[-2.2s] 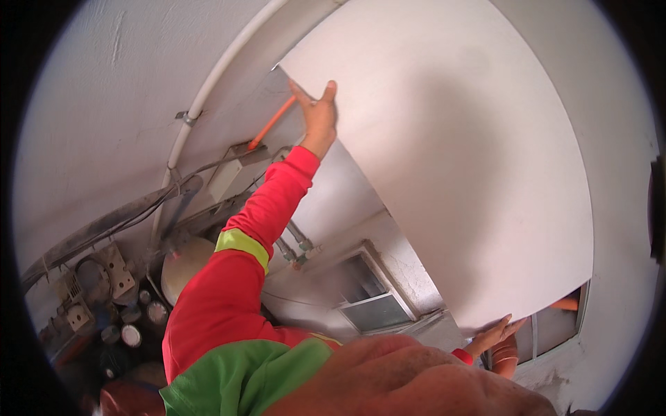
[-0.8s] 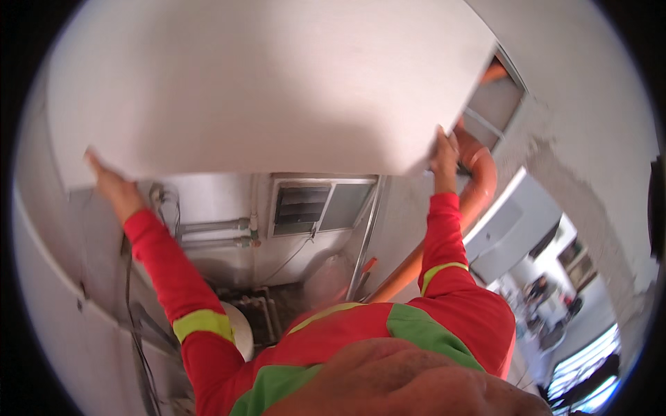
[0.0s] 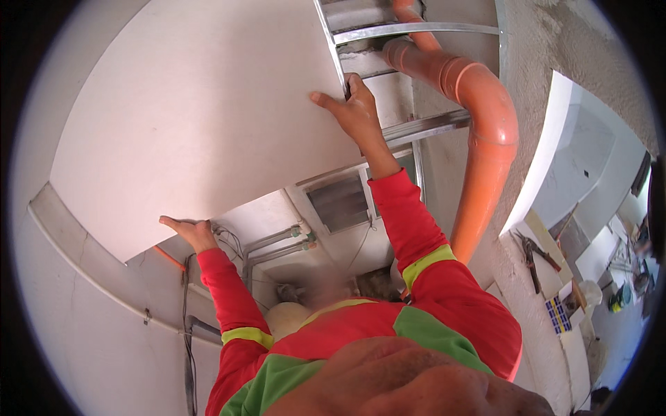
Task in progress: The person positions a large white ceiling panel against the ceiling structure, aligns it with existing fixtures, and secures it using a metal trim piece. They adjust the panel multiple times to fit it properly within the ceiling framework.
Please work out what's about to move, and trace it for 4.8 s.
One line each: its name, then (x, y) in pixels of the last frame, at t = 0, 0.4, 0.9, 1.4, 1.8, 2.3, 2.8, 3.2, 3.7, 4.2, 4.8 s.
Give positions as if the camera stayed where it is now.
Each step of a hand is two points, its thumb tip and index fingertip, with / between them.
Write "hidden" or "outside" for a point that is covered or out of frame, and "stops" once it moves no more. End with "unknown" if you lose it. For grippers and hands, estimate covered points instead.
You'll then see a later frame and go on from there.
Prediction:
large white ceiling panel: (208, 109) (196, 111) (202, 110) (199, 113) (199, 112) (209, 122) (200, 130) (197, 135) (169, 135) (143, 165) (146, 165)
left hand: (158, 219)/(171, 200) (159, 218)/(173, 205) (158, 220)/(170, 204) (159, 219)/(172, 202) (159, 219)/(172, 202) (156, 220)/(168, 202) (162, 214)/(173, 198) (166, 214)/(168, 218) (165, 208)/(167, 208) (169, 204)/(174, 205) (166, 207)/(169, 210)
right hand: (314, 97)/(335, 84) (300, 88)/(332, 45) (164, 14)/(197, 2) (203, 33)/(199, 13) (319, 112)/(348, 76) (335, 107)/(339, 70) (333, 104)/(338, 70) (348, 91)/(359, 58) (370, 72)/(384, 42) (229, 93)/(244, 53) (95, 370)/(84, 380)

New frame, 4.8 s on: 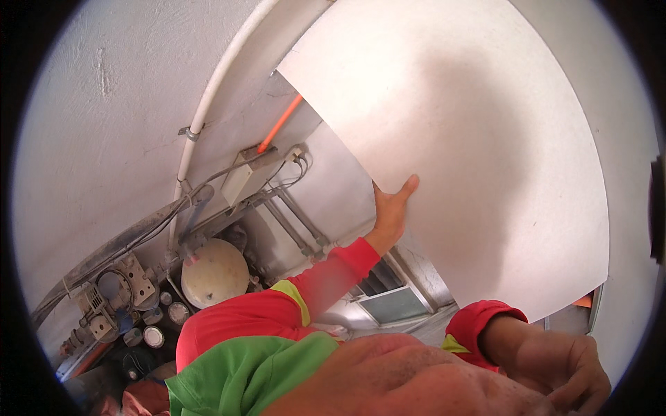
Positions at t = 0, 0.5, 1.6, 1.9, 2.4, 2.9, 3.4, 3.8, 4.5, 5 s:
large white ceiling panel: (463, 146) (465, 170) (435, 307) (408, 310) (390, 305) (451, 364) outside outside outside outside
left hand: (416, 177)/(391, 160) (412, 184)/(388, 161) (320, 216)/(322, 207) (326, 227)/(329, 218) (359, 257)/(364, 246) (432, 333)/(439, 317) (420, 394)/(419, 390) outside/(404, 414) outside (343, 412)/(343, 413)

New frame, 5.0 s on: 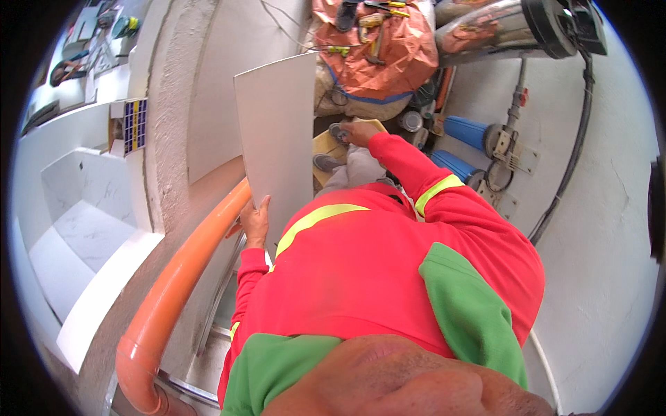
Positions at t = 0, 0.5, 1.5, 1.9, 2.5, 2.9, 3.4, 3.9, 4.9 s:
large white ceiling panel: (277, 140) (285, 113) (285, 127) (275, 143) (277, 136) (288, 124) (285, 124) (279, 134) (277, 155)
left hand: (269, 197)/(262, 192) (271, 197)/(262, 194) (274, 198)/(265, 194) (271, 194)/(263, 190) (270, 191)/(261, 188) (273, 183)/(266, 179) (271, 183)/(265, 179) (272, 192)/(263, 188) (278, 204)/(271, 198)
right hand: (345, 137)/(340, 128) (265, 318)/(273, 322) (265, 252)/(257, 238) (521, 21)/outside (579, 87)/(577, 59) unknown

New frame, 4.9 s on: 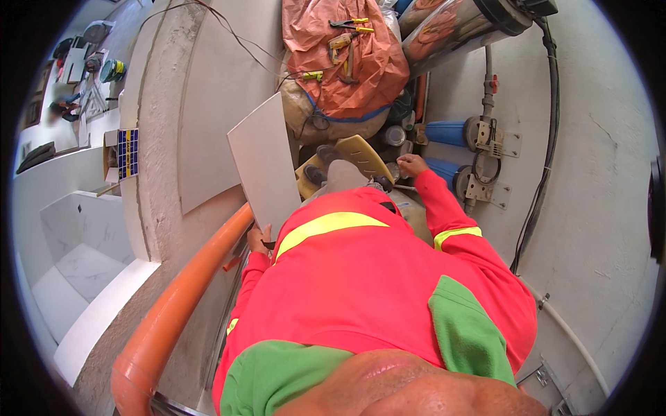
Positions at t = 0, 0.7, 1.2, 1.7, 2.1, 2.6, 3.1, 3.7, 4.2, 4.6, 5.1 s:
large white ceiling panel: (264, 177) (268, 172) (271, 167) (269, 168) (269, 164) (271, 169) (273, 159) (273, 150) (272, 150) (270, 155) (265, 148)
left hand: (270, 224)/(263, 219) (273, 223)/(267, 218) (275, 219)/(270, 214) (272, 219)/(267, 213) (272, 221)/(267, 215) (274, 228)/(268, 222) (275, 220)/(269, 209) (276, 203)/(271, 196) (278, 204)/(272, 196) (278, 212)/(271, 204) (268, 198)/(262, 193)
right hand: (397, 158)/(396, 157) (395, 145)/(393, 144) (402, 154)/(401, 153) (399, 147)/(399, 147) (333, 140)/(323, 124) (282, 108)/(259, 100) (388, 117)/(387, 115) (390, 129)/(389, 123) unknown

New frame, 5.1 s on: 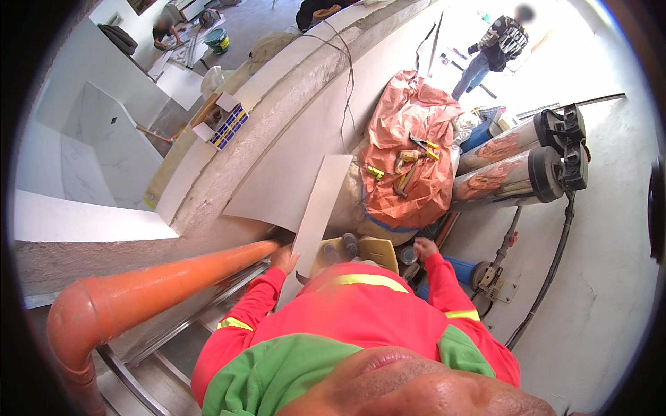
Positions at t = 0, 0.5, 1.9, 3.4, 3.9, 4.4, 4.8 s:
large white ceiling panel: (321, 213) (390, 174) (468, 283) (376, 202) (316, 226) (323, 225) (325, 224)
left hand: (300, 254)/(296, 247) (362, 210)/(359, 203) (449, 277)/(455, 264) (352, 221)/(345, 213) (291, 258)/(282, 250) (296, 268)/(292, 260) (299, 266)/(296, 258)
right hand: (413, 246)/(414, 243) (407, 190)/(401, 192) (484, 283)/(477, 266) unknown

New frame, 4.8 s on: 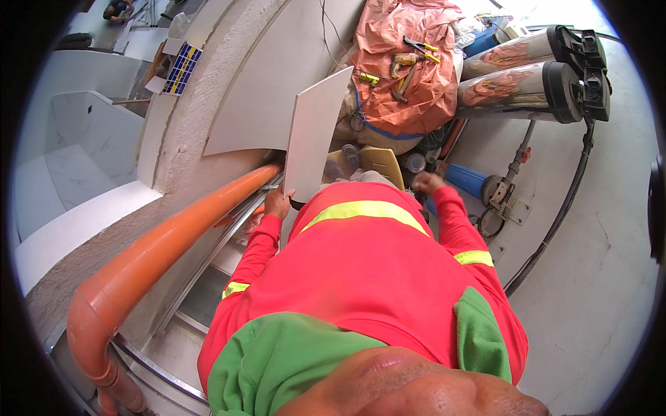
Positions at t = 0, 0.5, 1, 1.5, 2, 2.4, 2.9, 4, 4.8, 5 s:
large white ceiling panel: (314, 140) (308, 137) (309, 141) (314, 125) (307, 123) (306, 130) (307, 133) (299, 137) (289, 137) (289, 137)
left hand: (293, 190)/(289, 182) (291, 175)/(283, 172) (289, 181)/(282, 173) (291, 172)/(286, 165) (288, 174)/(283, 167) (289, 181)/(279, 179) (289, 182)/(283, 176) (286, 193)/(281, 187) (281, 193)/(277, 187) (280, 191)/(276, 186)
right hand: (416, 185)/(418, 179) (435, 166)/(434, 164) (426, 178)/(426, 177) (424, 171)/(425, 170) (423, 176)/(423, 175) (422, 172)/(422, 170) (421, 170)/(422, 168) (415, 174)/(416, 172) (410, 165)/(411, 164) (411, 168)/(412, 167)

